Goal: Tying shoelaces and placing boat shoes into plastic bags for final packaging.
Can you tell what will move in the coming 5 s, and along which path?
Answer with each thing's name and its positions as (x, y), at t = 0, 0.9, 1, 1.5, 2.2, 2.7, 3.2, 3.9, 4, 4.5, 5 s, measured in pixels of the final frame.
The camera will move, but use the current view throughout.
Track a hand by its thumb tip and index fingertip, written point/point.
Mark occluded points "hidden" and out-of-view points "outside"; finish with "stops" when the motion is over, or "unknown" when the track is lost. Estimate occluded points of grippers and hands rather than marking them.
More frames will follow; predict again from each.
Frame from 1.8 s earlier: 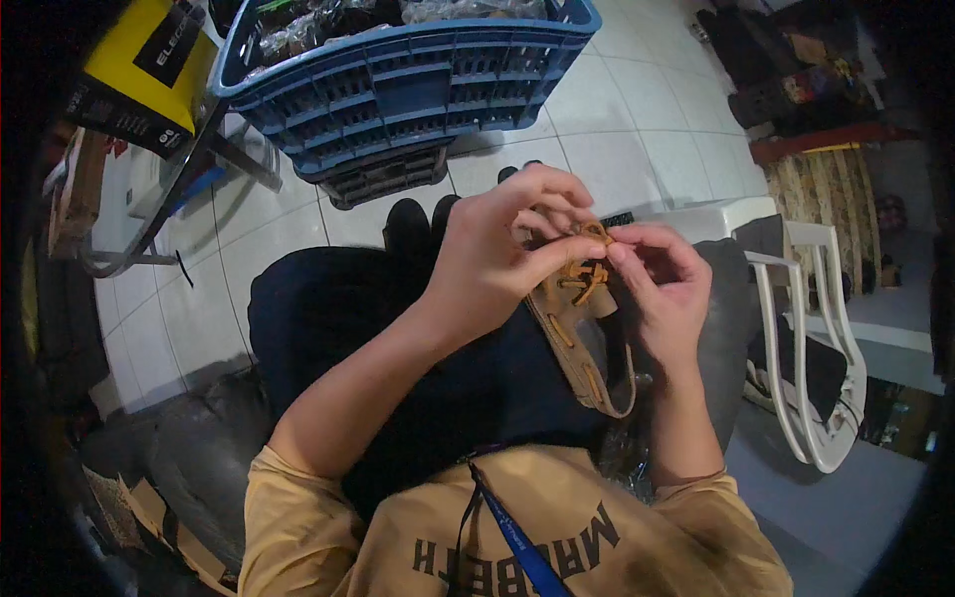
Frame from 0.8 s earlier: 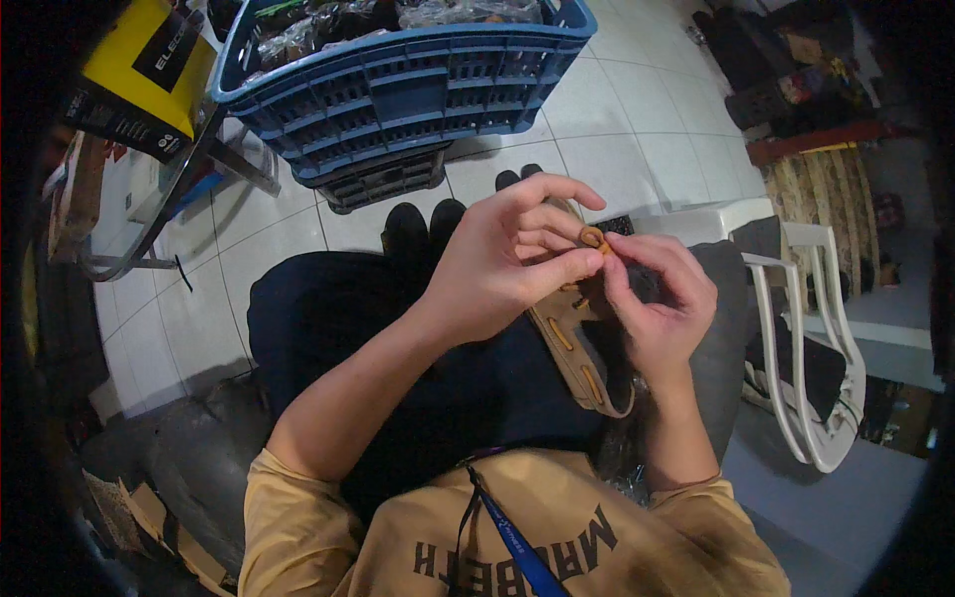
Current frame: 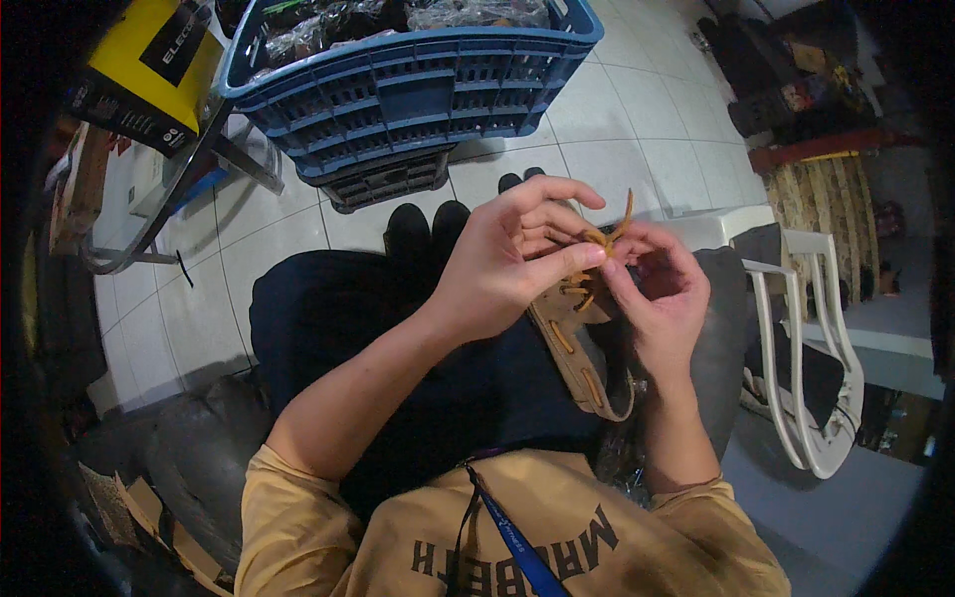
left hand: (594, 257)/(594, 198) (585, 263)/(578, 221) (599, 260)/(586, 222) (595, 253)/(596, 215) (588, 260)/(593, 241) (589, 274)/(589, 252) (588, 261)/(592, 240) (604, 263)/(597, 249) (603, 263)/(597, 249) (613, 261)/(610, 249) (599, 259)/(604, 243)
right hand: (605, 260)/(616, 238) (608, 268)/(619, 245) (609, 266)/(622, 242) (599, 271)/(610, 234) (620, 235)/(624, 232) (606, 264)/(603, 253) (606, 248)/(610, 242) (625, 254)/(633, 243) (628, 251)/(635, 242) (626, 256)/(635, 248) (618, 258)/(622, 250)

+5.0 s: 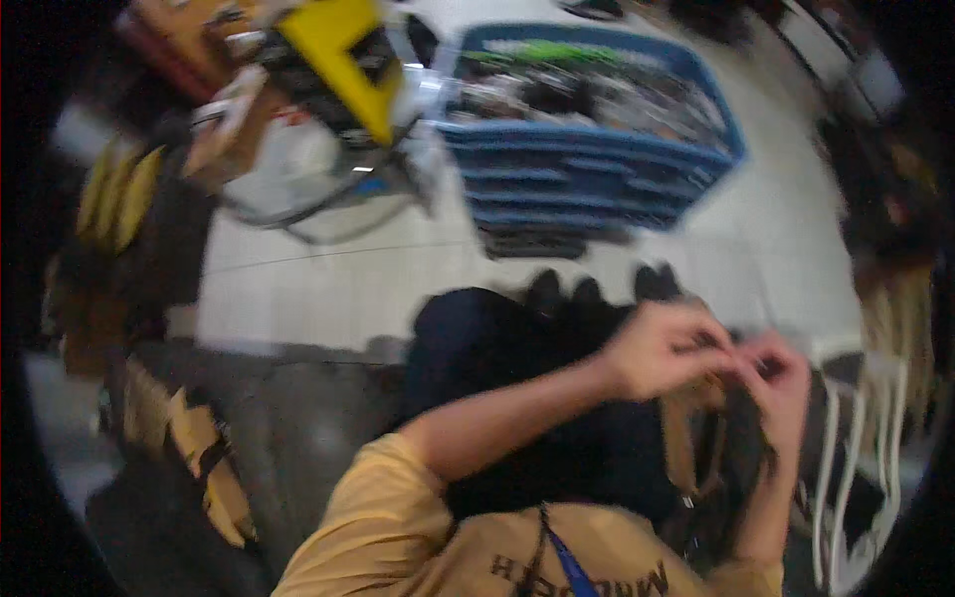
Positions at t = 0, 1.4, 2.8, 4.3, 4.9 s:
clear plastic bag with tan boat shoe: (692, 537) (692, 537) (692, 537) (692, 537) (702, 556)
left hand: (719, 361)/(725, 349) (705, 377)/(715, 360) (702, 395)/(734, 348) (686, 313)/(696, 278) (688, 315)/(694, 281)
right hand: (732, 363)/(736, 358) (722, 376)/(726, 373) (709, 396)/(736, 371) (714, 496)/(743, 462) (706, 535)/(732, 484)

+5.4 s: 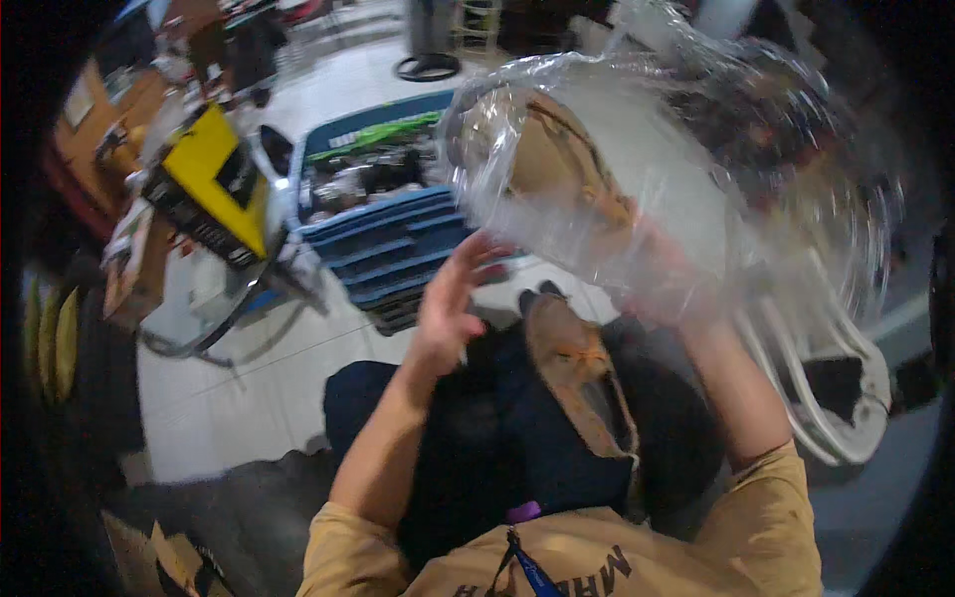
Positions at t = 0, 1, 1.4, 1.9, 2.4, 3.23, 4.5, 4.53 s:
tan boat shoe with orange laces: (579, 373) (579, 373) (598, 375) (605, 362) (706, 298) (611, 300) (443, 404) (442, 406)
clear plastic bag with tan boat shoe: (597, 179) (439, 224) (453, 215) (479, 223) (481, 226) (362, 392) (369, 414) (366, 415)
left hand: (474, 309)/(483, 238) (453, 250)/(440, 224) (478, 252)/(439, 208) (491, 266)/(446, 213) (499, 273)/(447, 209) (341, 381)/(334, 382) (326, 382)/(337, 406) (326, 374)/(334, 396)
right hand: (636, 204)/(587, 233) (642, 197)/(646, 126) (604, 492)/(647, 383) (635, 447)/(645, 357) (691, 364)/(698, 323) (670, 288)/(604, 262) (493, 369)/(467, 332) (487, 375)/(461, 338)

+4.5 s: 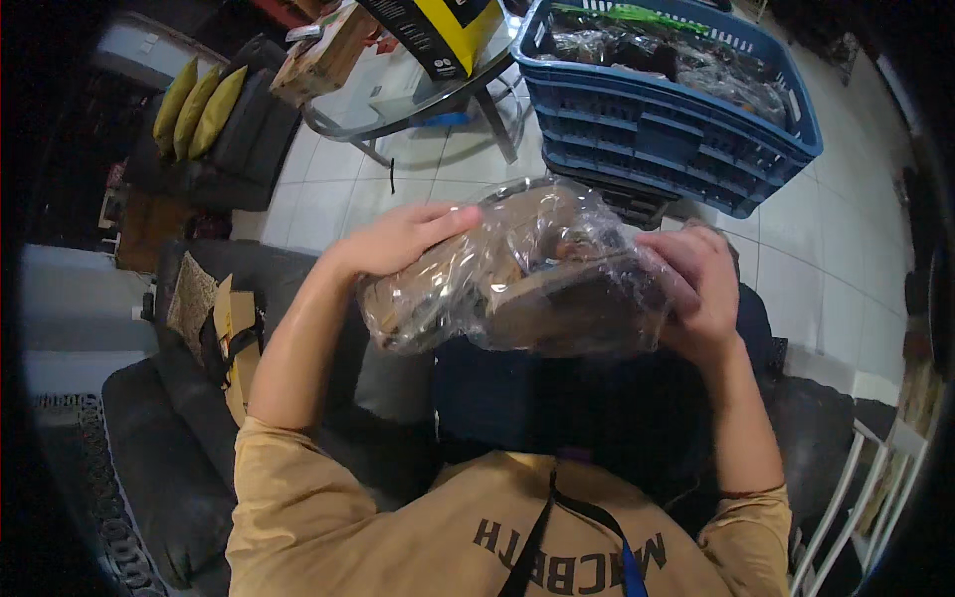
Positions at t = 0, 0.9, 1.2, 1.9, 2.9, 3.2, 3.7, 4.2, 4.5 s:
tan boat shoe with orange laces: (575, 301) (591, 265) (567, 261) (598, 247) (520, 338) (507, 320) (495, 315) (417, 239) (453, 129)
clear plastic bag with tan boat shoe: (492, 266) (536, 281) (506, 263) (492, 264) (476, 346) (494, 306) (478, 295) (413, 209) (431, 93)
left hand: (472, 206)/(467, 234) (541, 264)/(574, 228) (530, 237)/(533, 207) (502, 245)/(503, 227) (686, 298)/(696, 283) (498, 318)/(533, 188) (487, 329)/(478, 218) (442, 292)/(406, 176) (485, 197)/(432, 88)
right hand: (635, 298)/(638, 243) (568, 291)/(581, 202) (546, 290)/(555, 212) (635, 301)/(669, 192) (562, 308)/(565, 252) (535, 321)/(528, 217) (606, 238)/(611, 192) (485, 289)/(547, 193) (649, 123)/(660, 75)

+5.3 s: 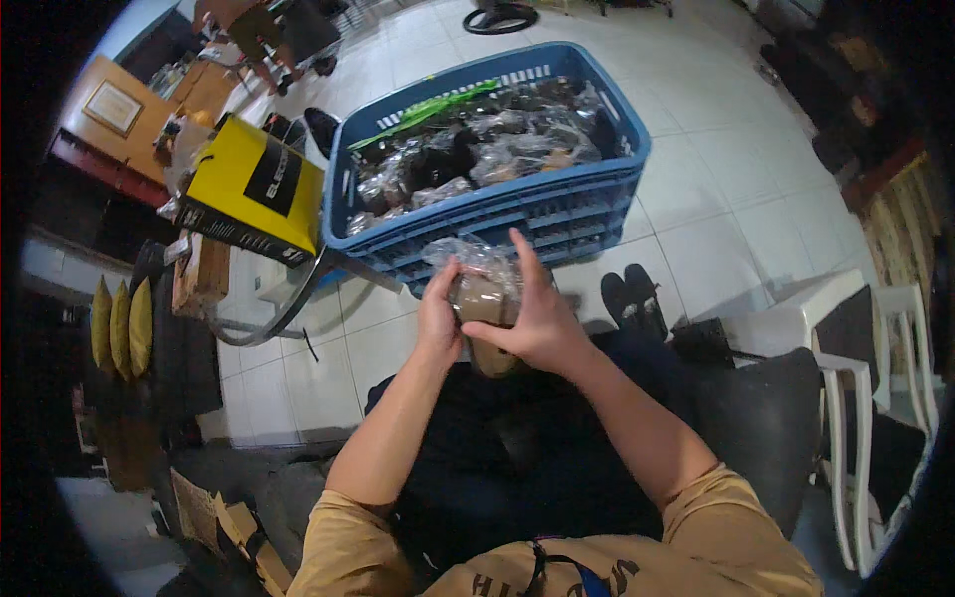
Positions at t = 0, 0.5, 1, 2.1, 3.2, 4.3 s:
tan boat shoe with orange laces: (495, 316) (489, 306) (647, 274) (684, 286) stops
clear plastic bag with tan boat shoe: (486, 303) (482, 301) (646, 265) (682, 286) stops
left hand: (448, 258)/(467, 262) (473, 272)/(485, 268) (516, 293)/(524, 275) (543, 338)/(545, 326) (555, 345)/(556, 331) (553, 344)/(553, 325)
right hand: (470, 332)/(517, 229) (474, 331)/(493, 267) (654, 257)/(668, 213) (700, 152)/(709, 148) (495, 142)/(520, 106) (505, 96)/(484, 73)

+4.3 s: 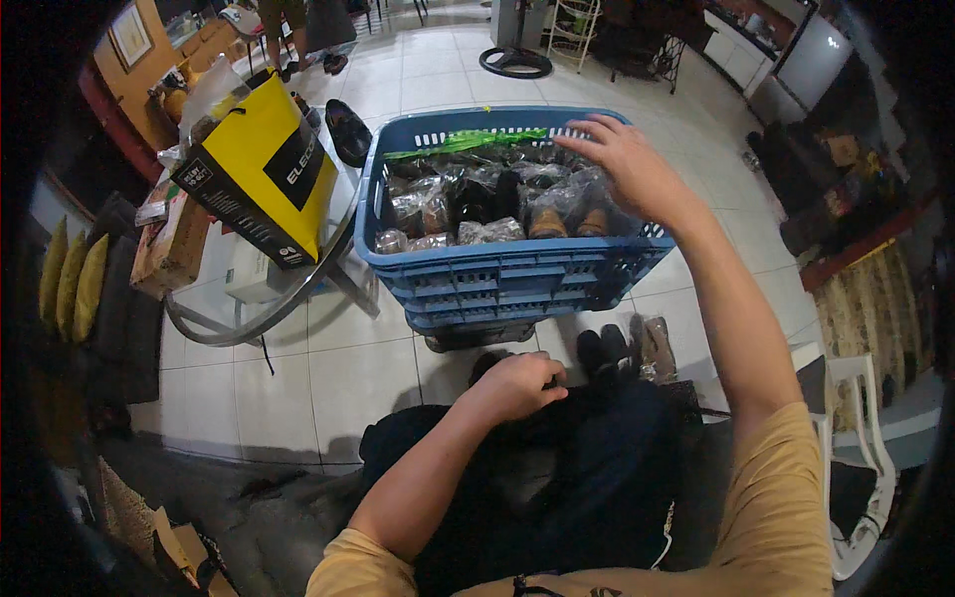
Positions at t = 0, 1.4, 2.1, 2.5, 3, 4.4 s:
bagged pair of orange-brown shoes: (571, 209) (553, 206) (532, 201) (532, 201) (573, 202) (611, 228)
left hand: (562, 394)/(560, 376) (535, 167)/(538, 174) (445, 129)/(462, 131) (435, 136)/(450, 130) (558, 151)/(561, 158) (582, 343)/(586, 323)
right hand: (581, 158)/(569, 131) (479, 397)/(473, 387) (477, 384)/(459, 375) (474, 414)/(480, 404) (466, 405)/(451, 368) (500, 442)/(486, 414)

